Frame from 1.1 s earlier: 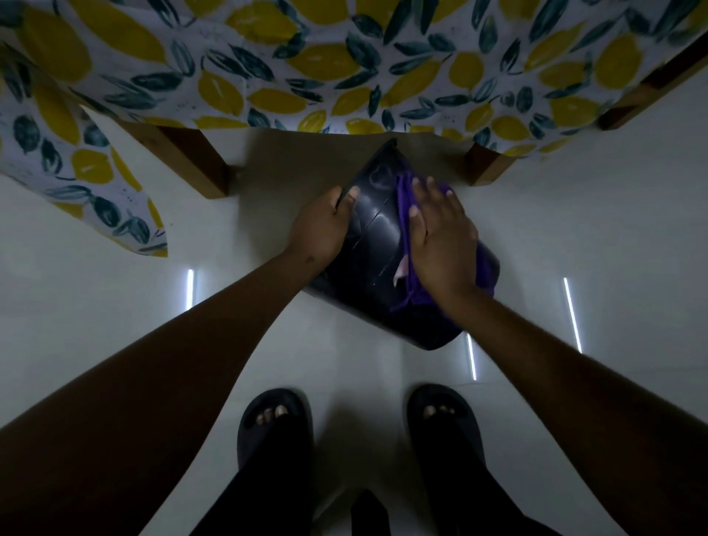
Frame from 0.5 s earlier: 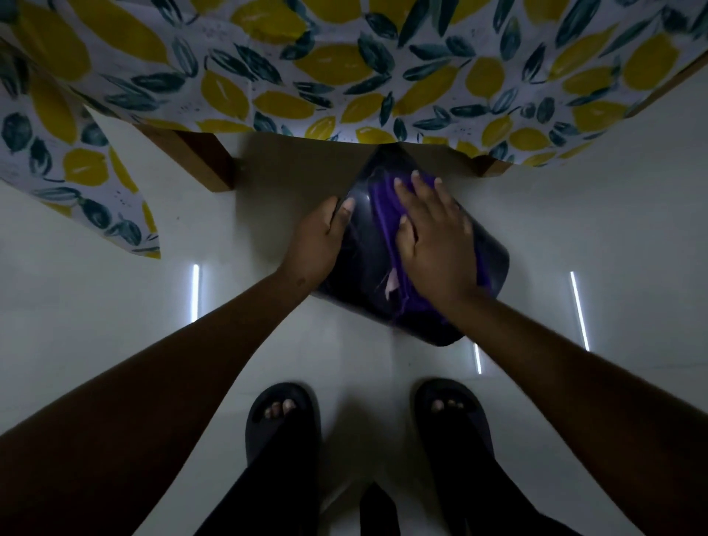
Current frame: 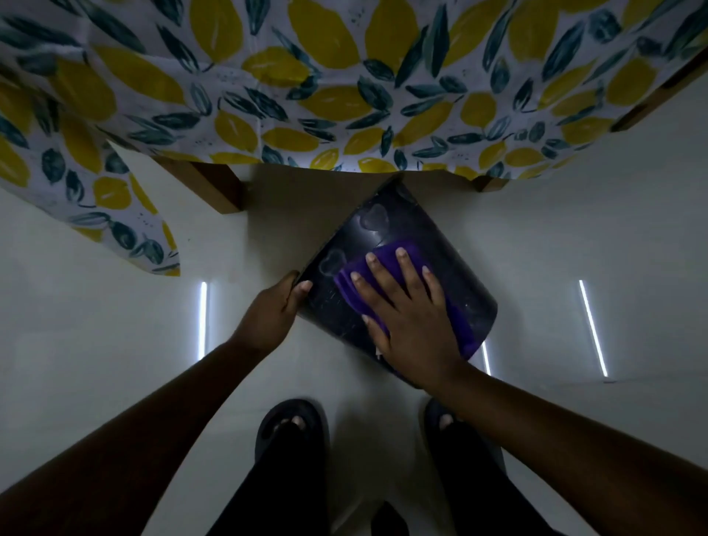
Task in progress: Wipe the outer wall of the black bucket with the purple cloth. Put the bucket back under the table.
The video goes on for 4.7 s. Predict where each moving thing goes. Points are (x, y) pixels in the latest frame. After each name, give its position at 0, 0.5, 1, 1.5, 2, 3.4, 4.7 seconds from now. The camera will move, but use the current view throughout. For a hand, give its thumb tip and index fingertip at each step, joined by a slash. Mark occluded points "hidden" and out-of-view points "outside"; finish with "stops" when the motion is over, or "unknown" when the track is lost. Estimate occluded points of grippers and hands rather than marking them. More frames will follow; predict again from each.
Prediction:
black bucket: (396, 282) (399, 282) (403, 279) (408, 269) (424, 248) (372, 257) (398, 288)
purple cloth: (405, 296) (425, 275) (425, 292) (430, 292) (439, 289) (456, 279) (475, 280)
left hand: (311, 281)/(318, 282) (355, 233)/(347, 245) (358, 229)/(351, 241) (380, 204)/(367, 216) (375, 195)/(366, 216) (406, 247)/(386, 235) (323, 304)/(327, 261)
right hand: (371, 317)/(364, 270) (411, 246)/(419, 214) (394, 283)/(390, 250) (388, 307)/(386, 263) (397, 310)/(391, 265) (469, 234)/(473, 217) (495, 284)/(500, 262)

